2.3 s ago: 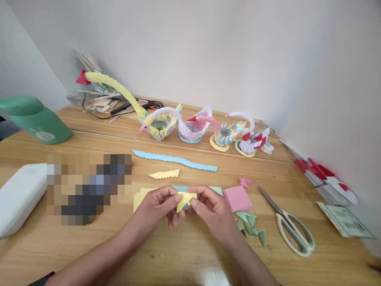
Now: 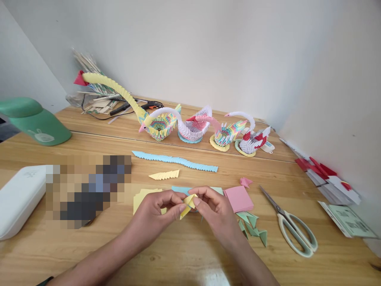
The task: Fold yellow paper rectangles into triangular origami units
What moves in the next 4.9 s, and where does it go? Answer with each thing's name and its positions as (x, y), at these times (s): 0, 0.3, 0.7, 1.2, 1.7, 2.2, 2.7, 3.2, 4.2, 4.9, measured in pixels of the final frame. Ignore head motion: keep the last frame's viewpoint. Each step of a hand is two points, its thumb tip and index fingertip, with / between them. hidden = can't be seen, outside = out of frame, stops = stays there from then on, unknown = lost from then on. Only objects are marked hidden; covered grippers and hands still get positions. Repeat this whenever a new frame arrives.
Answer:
left hand: (186, 204)/(184, 212) (183, 205)/(183, 213) (183, 205)/(183, 213) (184, 205)/(184, 213) (187, 207)/(185, 212) (185, 206)/(184, 211) (186, 204)/(184, 211) (185, 197)/(180, 206) stops
right hand: (193, 197)/(188, 195) (191, 199)/(186, 197) (192, 199)/(187, 197) (190, 202)/(184, 199) (190, 203)/(184, 199) (190, 202)/(184, 202) (189, 203)/(184, 204) (190, 200)/(185, 194) stops

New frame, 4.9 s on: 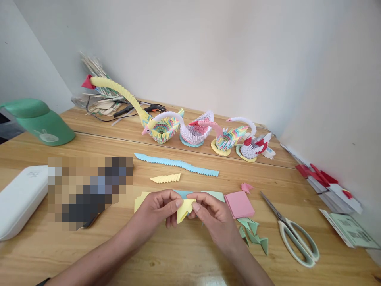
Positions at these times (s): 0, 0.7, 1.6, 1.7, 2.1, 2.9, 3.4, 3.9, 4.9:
left hand: (186, 200)/(181, 212) (186, 201)/(182, 212) (186, 200)/(182, 198) (186, 199)/(181, 200) (189, 210)/(183, 209) (190, 211)/(184, 219) (184, 204)/(181, 214) (184, 203)/(182, 212) (186, 208)/(189, 211)
right hand: (194, 203)/(186, 199) (192, 204)/(187, 202) (190, 207)/(184, 199) (190, 206)/(184, 200) (193, 206)/(187, 202) (194, 204)/(188, 202) (206, 226)/(200, 206) (215, 233)/(208, 233) (192, 205)/(195, 217)

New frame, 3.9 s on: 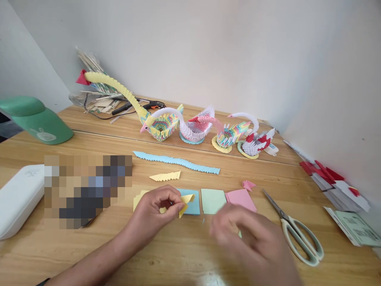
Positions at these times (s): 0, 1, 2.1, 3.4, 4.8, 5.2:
folded yellow paper piece: (185, 203) (189, 211) (189, 209) (187, 209) (190, 215) (191, 217)
left hand: (184, 202)/(181, 211) (186, 207)/(189, 210) (186, 206)/(189, 207) (185, 202)/(186, 206) (172, 217)/(178, 194) (91, 215)/(86, 193)
right hand: (216, 233)/(209, 233) (192, 205)/(195, 217) (191, 207)/(199, 220) (192, 207)/(195, 220) (198, 204)/(194, 200) (200, 206)/(197, 202)

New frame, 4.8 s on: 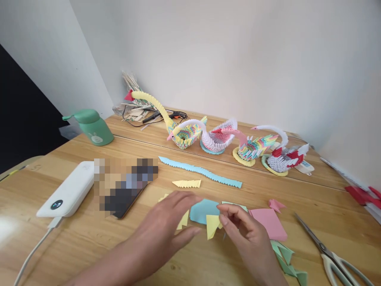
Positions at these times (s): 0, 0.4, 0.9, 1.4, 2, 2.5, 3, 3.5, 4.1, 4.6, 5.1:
left hand: (195, 223)/(201, 201) (125, 209)/(122, 189) (127, 207)/(117, 183) (123, 207)/(111, 185) (120, 211)/(112, 189) (122, 214)/(118, 194) (123, 213)/(120, 194) (128, 205)/(115, 181) (127, 202)/(113, 180) (124, 208)/(116, 188) (133, 174)/(130, 159)

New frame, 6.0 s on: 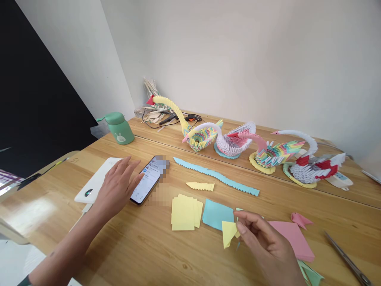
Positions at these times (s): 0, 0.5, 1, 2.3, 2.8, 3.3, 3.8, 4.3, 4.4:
folded yellow paper piece: (229, 233) (230, 233) (229, 235) (237, 221) (232, 230) (232, 229) (232, 226) (228, 219) (228, 219)
left hand: (142, 174)/(140, 162) (132, 185)/(137, 174) (115, 208)/(130, 200) (241, 234)/(248, 208) (231, 232)/(247, 211) (230, 234)/(247, 211) (225, 228)/(242, 206) (223, 222)/(241, 203) (222, 220)/(240, 202)
right hand: (239, 223)/(234, 216) (239, 224)/(235, 217) (238, 225)/(234, 218) (243, 224)/(241, 222) (240, 223)/(239, 222) (240, 224)/(239, 222) (239, 225)/(232, 224) (237, 219)/(233, 220) (237, 218)/(233, 218)

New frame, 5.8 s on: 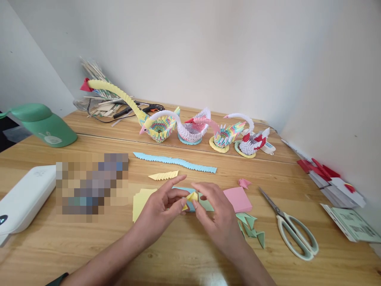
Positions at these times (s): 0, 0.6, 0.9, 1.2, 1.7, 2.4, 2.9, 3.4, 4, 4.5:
left hand: (187, 197)/(187, 177) (184, 190)/(186, 176) (188, 200)/(187, 178) (188, 200)/(187, 178) (184, 198)/(185, 181) (189, 202)/(192, 190) (189, 197)/(187, 200) (185, 199)/(188, 200) (182, 199)/(184, 202) (182, 201)/(186, 205)
right hand: (197, 201)/(190, 186) (196, 199)/(194, 208) (195, 201)/(197, 212) (195, 200)/(199, 213) (195, 200)/(190, 193) (196, 200)/(190, 203) (194, 200)/(188, 203) (197, 196)/(187, 206) (189, 202)/(188, 200) (196, 201)/(191, 201)

